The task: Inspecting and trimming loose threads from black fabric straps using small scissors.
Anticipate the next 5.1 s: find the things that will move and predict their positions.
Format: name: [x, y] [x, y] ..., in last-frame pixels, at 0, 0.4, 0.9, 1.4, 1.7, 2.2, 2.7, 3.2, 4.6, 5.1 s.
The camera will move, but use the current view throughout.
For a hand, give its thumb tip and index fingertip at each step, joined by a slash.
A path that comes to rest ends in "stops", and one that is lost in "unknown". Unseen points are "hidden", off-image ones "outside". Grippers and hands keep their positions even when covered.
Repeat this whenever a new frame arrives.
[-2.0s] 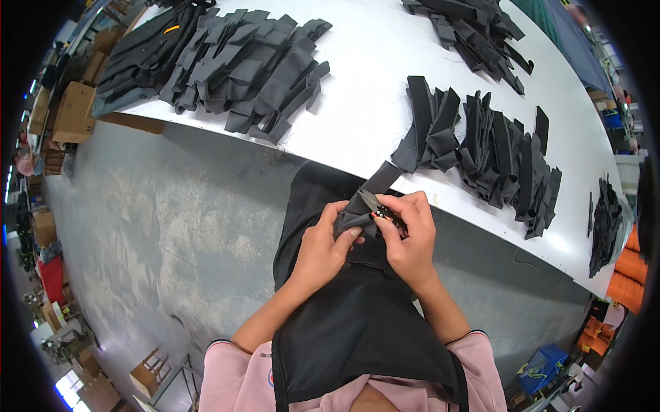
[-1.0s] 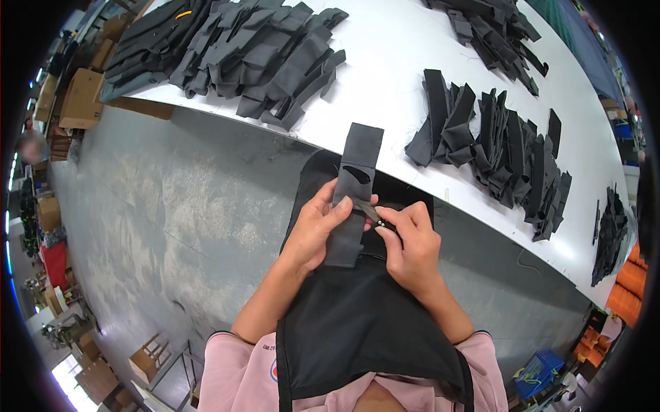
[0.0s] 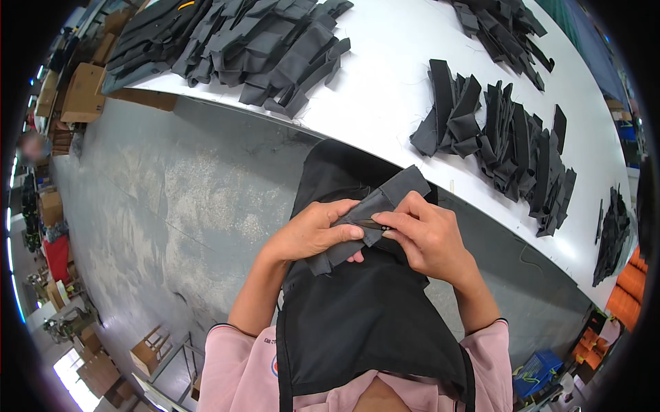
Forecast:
small thread scissors with orange cord: [379, 226] [384, 230] [379, 239] [375, 244] [372, 246] [390, 205] [388, 228] [384, 227] [369, 229] [369, 232]
black fabric strap with loop: [363, 220] [363, 226] [342, 254] [341, 261] [342, 264] [345, 234] [332, 164] [330, 164] [322, 161] [321, 159]
left hand: [363, 231]/[372, 213] [368, 237]/[373, 227] [358, 259]/[361, 249] [354, 270]/[354, 265] [353, 274]/[351, 271] [361, 237]/[366, 233] [324, 155]/[333, 154] [320, 153]/[332, 153] [311, 148]/[323, 148] [308, 147]/[322, 147]
right hand: [391, 235]/[382, 217] [394, 237]/[386, 219] [393, 248]/[383, 231] [389, 249]/[370, 238] [388, 249]/[373, 240] [406, 213]/[394, 197] [390, 235]/[390, 219] [385, 237]/[387, 220] [375, 237]/[374, 222] [372, 239]/[374, 222]

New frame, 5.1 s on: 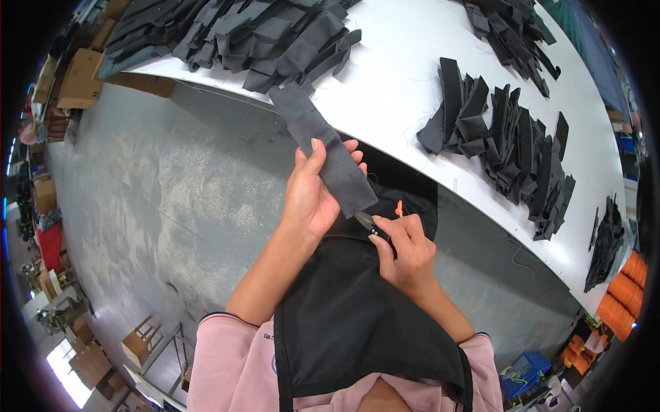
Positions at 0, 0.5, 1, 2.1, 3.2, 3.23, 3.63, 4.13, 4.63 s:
small thread scissors with orange cord: [373, 229] [373, 226] [374, 221] [363, 258] [390, 218] [392, 218] [376, 219] [389, 218] [384, 222]
black fabric strap with loop: [326, 151] [319, 149] [316, 152] [351, 151] [356, 162] [356, 162] [356, 162] [351, 161] [355, 166]
left hand: [314, 138]/[327, 139] [300, 138]/[321, 137] [295, 141]/[321, 136] [346, 135]/[361, 146] [350, 146]/[364, 157] [350, 146]/[364, 157] [352, 149]/[365, 157] [346, 148]/[360, 156] [352, 152]/[363, 162]
right hand: [376, 237]/[380, 219] [373, 234]/[379, 217] [374, 228]/[381, 212] [372, 253]/[362, 239] [394, 226]/[396, 210] [395, 226]/[396, 211] [379, 224]/[380, 208] [386, 225]/[395, 209] [386, 230]/[389, 216]

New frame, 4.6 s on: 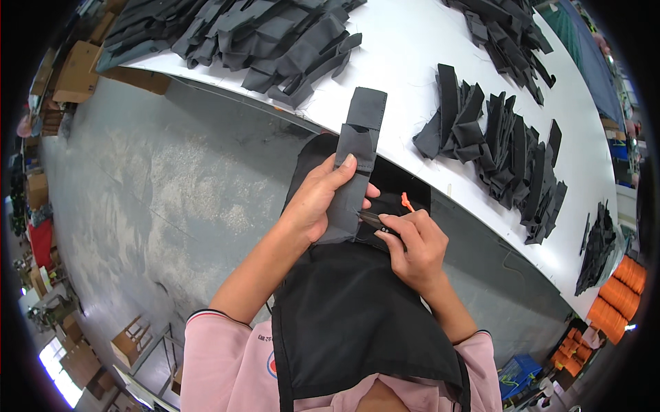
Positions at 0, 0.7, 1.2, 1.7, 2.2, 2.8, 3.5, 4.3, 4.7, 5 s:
small thread scissors with orange cord: [381, 225] [388, 223] [373, 217] [396, 235] [415, 211] [395, 207] [387, 171] [397, 223] [405, 228] [395, 226]
black fabric strap with loop: [354, 168] [356, 169] [346, 154] [338, 156] [339, 160] [362, 198] [372, 214] [353, 224] stops
left hand: [351, 154]/[362, 164] [356, 159]/[364, 167] [344, 148]/[355, 153] [335, 150]/[346, 153] [333, 149]/[350, 158] [360, 205]/[359, 178] [380, 238]/[362, 216] [364, 231]/[361, 212] [363, 227]/[364, 212] [361, 225]/[362, 213]
right hand: [382, 232]/[386, 218] [386, 229]/[393, 217] [354, 223]/[366, 218] [384, 228]/[391, 191] [407, 204]/[403, 195] [386, 191]/[388, 172] [368, 172]/[366, 172] [392, 227]/[397, 210] [398, 231]/[406, 217] [395, 231]/[399, 218]

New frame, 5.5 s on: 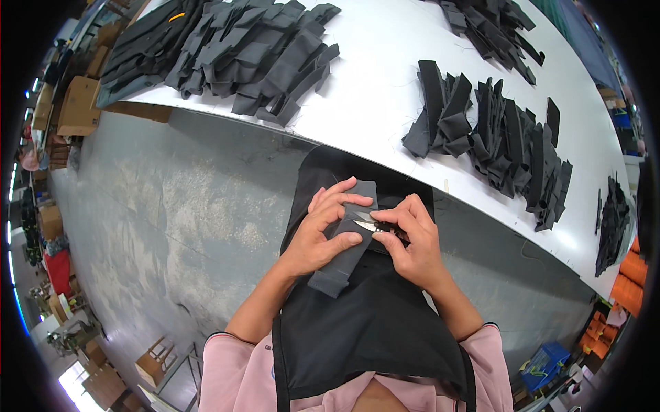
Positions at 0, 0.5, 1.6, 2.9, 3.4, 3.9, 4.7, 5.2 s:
small thread scissors with orange cord: [378, 227] [379, 230] [378, 245] [387, 212] [397, 221] [377, 188] [384, 233] [383, 233]
black fabric strap with loop: [349, 232] [349, 234] [349, 196] [348, 209] [348, 214] [352, 215] [341, 212] [345, 213]
left hand: [361, 242]/[360, 224] [365, 247]/[360, 226] [326, 164]/[344, 180] [348, 207]/[337, 215] [347, 207]/[337, 215] [350, 204]/[363, 208] [332, 190]/[340, 202] [339, 191]/[345, 207]
right hand: [378, 233]/[379, 217] [379, 234]/[378, 218] [372, 241]/[363, 222] [389, 219]/[390, 205] [388, 230]/[395, 208] [361, 190]/[365, 200] [378, 239]/[384, 224] [378, 237]/[382, 224]

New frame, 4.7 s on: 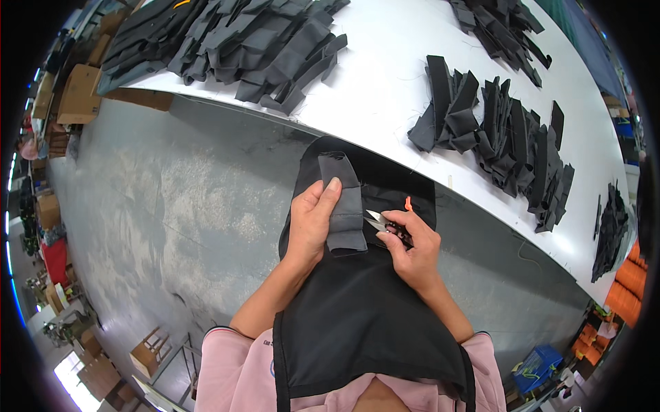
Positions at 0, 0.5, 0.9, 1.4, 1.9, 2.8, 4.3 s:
small thread scissors with orange cord: [388, 226] [387, 226] [391, 230] [390, 228] [386, 232] [383, 234] [463, 127]
black fabric strap with loop: [344, 203] [349, 204] [350, 204] [353, 207] [356, 207] [360, 209] [241, 26]
left hand: [336, 180]/[344, 193] [343, 182]/[348, 198] [344, 182]/[353, 197] [345, 183]/[338, 208] [350, 185]/[333, 211] [356, 188]/[337, 215] [240, 59]/[244, 40]
right hand: [381, 231]/[388, 216] [382, 230]/[386, 216] [385, 233]/[389, 220] [387, 233]/[390, 221] [383, 235]/[388, 222] [376, 241]/[388, 229] [437, 98]/[468, 90]

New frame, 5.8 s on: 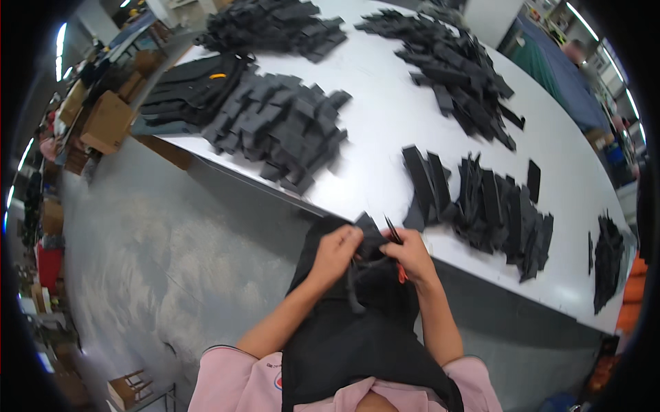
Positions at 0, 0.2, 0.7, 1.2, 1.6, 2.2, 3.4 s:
small thread scissors with orange cord: [396, 237] [406, 245] [381, 248] [382, 249] [383, 253] [377, 254] [371, 263]
black fabric strap with loop: [364, 257] [357, 249] [350, 262] [349, 265] [344, 264] [344, 270] [339, 276]
left hand: [356, 231]/[362, 240] [347, 209]/[357, 235] [347, 215]/[354, 239] [349, 217]/[355, 243] [349, 216]/[354, 247] [354, 220]/[357, 253] [358, 227]/[354, 260]
right hand: [380, 247]/[375, 237] [385, 244]/[390, 230] [385, 256]/[383, 239] [380, 258]/[378, 243] [377, 261]/[376, 246] [380, 262]/[379, 247] [377, 270]/[375, 258]

